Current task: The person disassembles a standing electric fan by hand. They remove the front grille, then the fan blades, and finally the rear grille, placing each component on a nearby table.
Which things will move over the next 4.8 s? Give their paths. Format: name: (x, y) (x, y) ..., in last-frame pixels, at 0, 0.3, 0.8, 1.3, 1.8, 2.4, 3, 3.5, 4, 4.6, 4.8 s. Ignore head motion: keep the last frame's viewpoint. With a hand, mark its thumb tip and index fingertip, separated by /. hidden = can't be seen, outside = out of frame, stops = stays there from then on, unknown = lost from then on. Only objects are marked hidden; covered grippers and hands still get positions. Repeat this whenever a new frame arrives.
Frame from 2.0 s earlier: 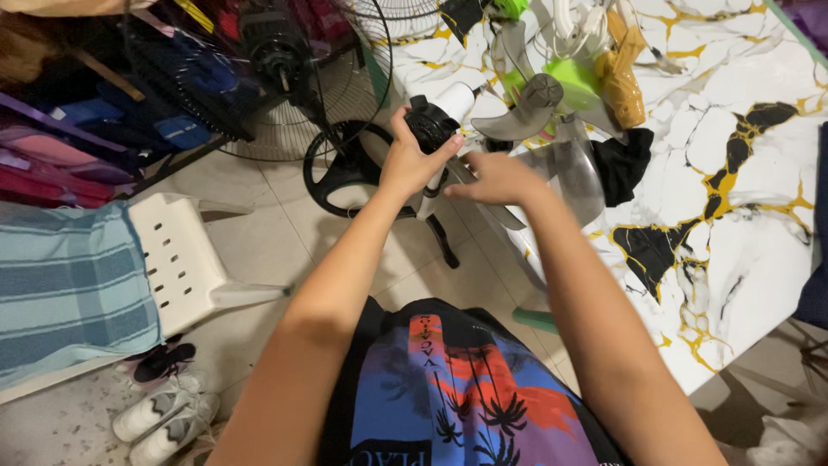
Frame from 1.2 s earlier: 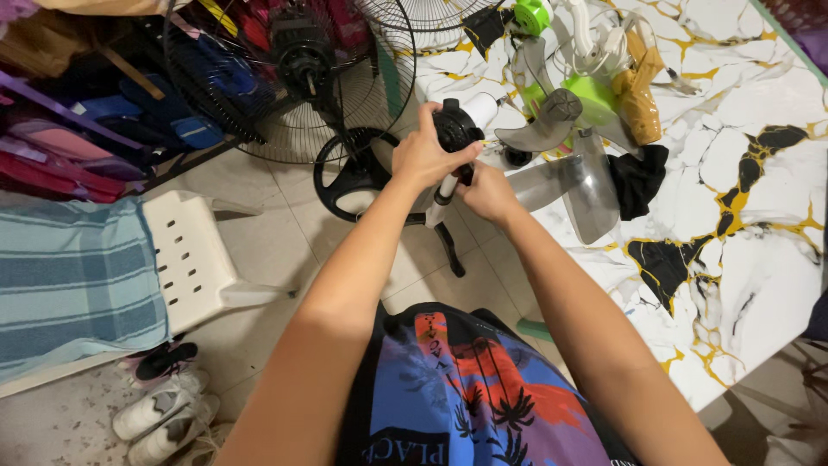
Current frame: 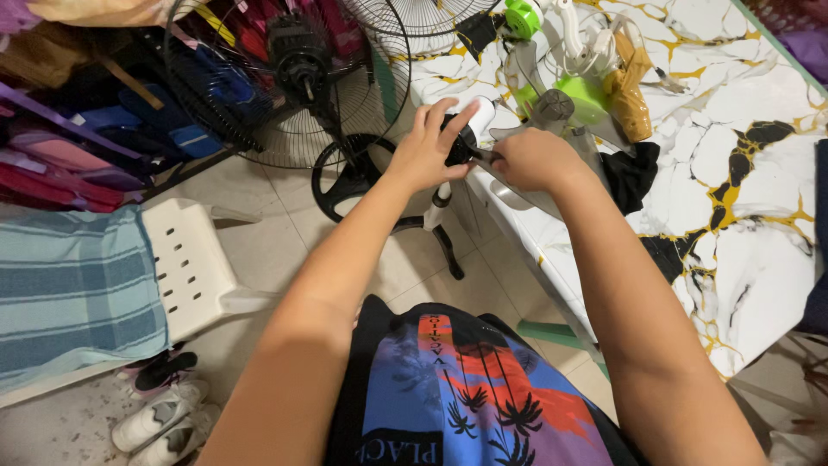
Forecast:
white fan motor head with upper pole: (470, 126) (468, 118) (473, 110) (474, 114) (463, 127) (455, 120) (467, 91) (458, 98) stops
fan stand with black legs and collar: (436, 211) (436, 208) (433, 200) (430, 193) (435, 215) (437, 199) (441, 182) (423, 188) stops
translucent grey fan blade: (502, 166) (497, 167) (493, 159) (496, 155) (495, 187) (490, 202) (486, 195) (468, 197) (482, 179) stops
left hand: (467, 170)/(473, 108) (474, 123)/(454, 123) (472, 83)/(463, 101) (471, 81)/(468, 96) (419, 98)/(429, 101) (416, 98)/(425, 112) (477, 98)/(455, 75) (442, 65)/(445, 79) (441, 67)/(435, 73) (425, 57)/(437, 73) (425, 57)/(435, 69)
right hand: (498, 166)/(500, 163) (490, 169)/(495, 166) (492, 165)/(502, 165) (501, 159)/(505, 152) (490, 193)/(489, 174) (452, 162)/(461, 158) (460, 179)/(451, 163) (460, 173)/(443, 157) (468, 161)/(452, 155) stops

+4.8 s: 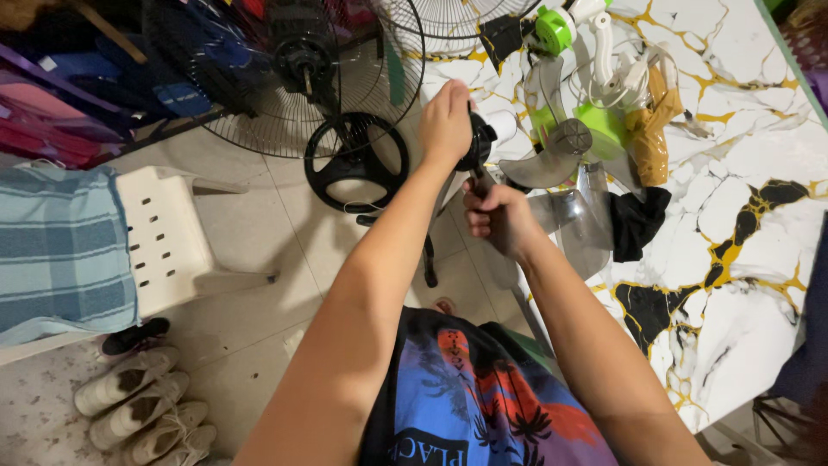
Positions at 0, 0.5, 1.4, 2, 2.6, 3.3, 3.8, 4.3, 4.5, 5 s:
white fan motor head with upper pole: (486, 132) (494, 139) (485, 126) (493, 130) (501, 131) (490, 140) (500, 158) (471, 143) stops
fan stand with black legs and collar: (432, 227) (435, 231) (436, 231) (436, 230) (438, 235) (432, 251) (432, 271) (430, 244) (427, 249) (431, 252)
translucent grey fan blade: (495, 223) (501, 234) (500, 217) (511, 228) (492, 225) (521, 227) (508, 245) (485, 233) (479, 235) (486, 236)
left hand: (459, 88)/(466, 98) (471, 88)/(479, 107) (496, 139)/(454, 77) (507, 148)/(470, 93) (510, 160)/(489, 100) (507, 154)/(474, 119) (492, 128)/(485, 123) (445, 94)/(448, 111) (445, 91)/(450, 107) (450, 95)/(456, 112)
right hand: (490, 203)/(471, 191) (499, 205)/(476, 196) (478, 193)/(464, 187) (496, 198)/(498, 175) (476, 211)/(476, 176) (512, 201)/(481, 206) (494, 227)/(469, 219) (475, 202)/(456, 206) (472, 207)/(455, 206) (477, 212)/(460, 210)

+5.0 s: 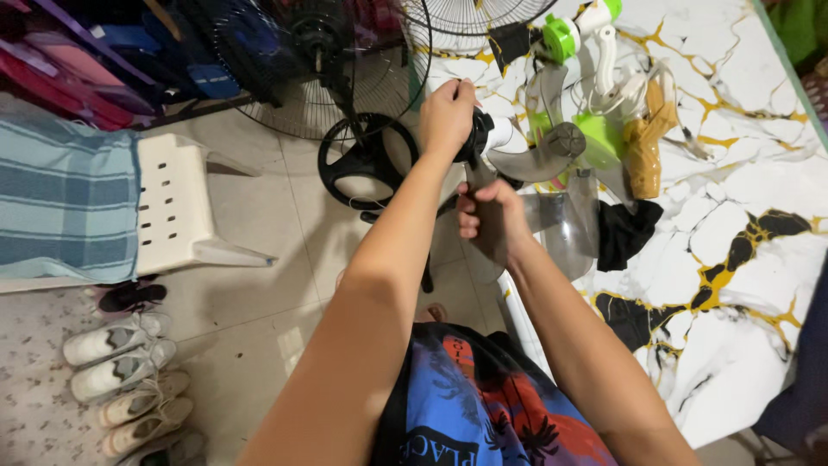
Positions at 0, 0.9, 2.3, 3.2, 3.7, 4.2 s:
white fan motor head with upper pole: (488, 128) (503, 128) (447, 77) (471, 116) (471, 115) (459, 91)
fan stand with black legs and collar: (433, 233) hidden (424, 192) (429, 194) (420, 197) (418, 183)
translucent grey fan blade: (489, 217) (473, 197) (489, 242) (534, 212) (539, 179) (541, 205)
left hand: (466, 79)/(470, 98) (493, 71)/(492, 91) (455, 26)/(451, 55) (458, 64)/(453, 101) (480, 87)/(461, 112) (436, 50)/(443, 84)
right hand: (482, 192)/(465, 191) (482, 165)/(494, 182) (482, 233)/(497, 229) (466, 178)/(476, 167) (461, 157)/(476, 162) (515, 199)/(528, 209)

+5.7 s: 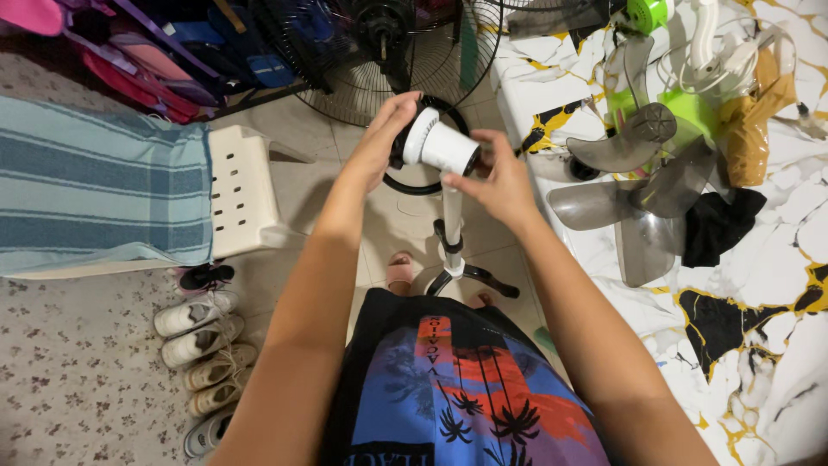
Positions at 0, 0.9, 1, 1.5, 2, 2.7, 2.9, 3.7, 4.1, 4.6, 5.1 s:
white fan motor head with upper pole: (436, 142) (528, 133) (531, 154) (608, 215) (597, 204) (515, 38) (515, 48) (687, 117) (705, 125) (689, 129) (663, 133)
fan stand with black legs and collar: (453, 252) (454, 216) (447, 217) (473, 186) (487, 204) (478, 229) (476, 221) (411, 208) (387, 219) (394, 215) (402, 213)
left hand: (406, 103)/(420, 94) (501, 129)/(492, 121) (512, 167)/(501, 150) (525, 213)/(522, 190) (571, 207)/(569, 175) (525, 81)/(535, 75) (527, 93)/(531, 76) (642, 129)/(621, 75) (662, 141)/(645, 82) (639, 148)/(635, 83) (622, 151)/(608, 95)
right hand: (452, 183)/(480, 140) (578, 93)/(539, 92) (563, 98)/(529, 105) (580, 188)/(586, 148) (575, 170)/(587, 133) (542, 95)/(548, 88) (585, 75)/(577, 68) (808, 113)/(701, 97) (821, 145)/(711, 119) (798, 142)/(704, 118) (758, 137)/(684, 121)

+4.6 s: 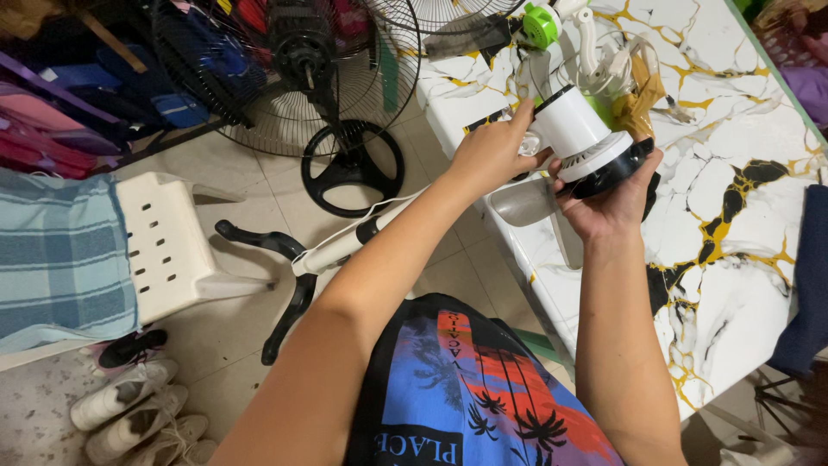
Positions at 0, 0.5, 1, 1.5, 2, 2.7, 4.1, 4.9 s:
white fan motor head with upper pole: (580, 137) (560, 143) (532, 161) (525, 183) (569, 178) (555, 142) (601, 32) (648, 54)
fan stand with black legs and collar: (330, 251) (338, 248) (399, 266) (430, 247) (397, 236) (417, 262) (365, 242) (387, 244)
left hand: (543, 158)/(529, 102) (529, 163)/(509, 114) (502, 177)/(494, 138) (489, 195)/(485, 162) (536, 216)/(518, 170) (518, 162)/(508, 138) (479, 171)/(470, 143) (461, 209)/(436, 138)
right hand: (663, 140)/(590, 127) (633, 139)/(575, 131) (594, 147)/(542, 148) (578, 163)/(537, 174) (609, 163)/(577, 165) (607, 150)/(565, 137) (517, 119)/(528, 104) (542, 109)/(529, 115)

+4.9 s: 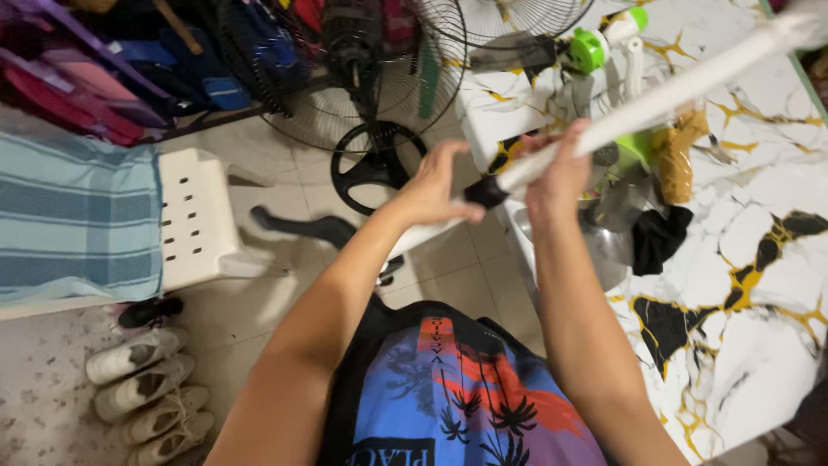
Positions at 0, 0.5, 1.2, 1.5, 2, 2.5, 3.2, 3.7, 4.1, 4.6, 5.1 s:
white fan motor head with upper pole: (692, 84) (695, 99) (723, 98) (728, 113) (694, 85) (693, 100) (752, 62) (636, 96) (626, 78) (638, 67) (630, 60)
fan stand with black legs and collar: (408, 241) (364, 244) (370, 242) (352, 241) (344, 261) (398, 255) (385, 240) (393, 195) (419, 157) (441, 185) (435, 191)
left hand: (485, 216)/(470, 144) (502, 215)/(490, 180) (500, 231)/(486, 176) (501, 227)/(497, 199) (492, 222)/(485, 187) (479, 239)/(481, 221) (443, 236)/(457, 212) (502, 174)/(497, 143) (521, 110)/(503, 75) (513, 163)/(497, 111) (493, 187)/(486, 137)
right hand: (578, 127)/(564, 133) (563, 130)/(557, 141) (604, 113)/(595, 133) (619, 148)/(611, 151) (550, 129)/(545, 142) (544, 166)/(550, 167) (652, 85)/(650, 94) (563, 169)/(566, 160) (563, 186)/(577, 175) (585, 130)/(616, 110) (522, 170)/(548, 120)

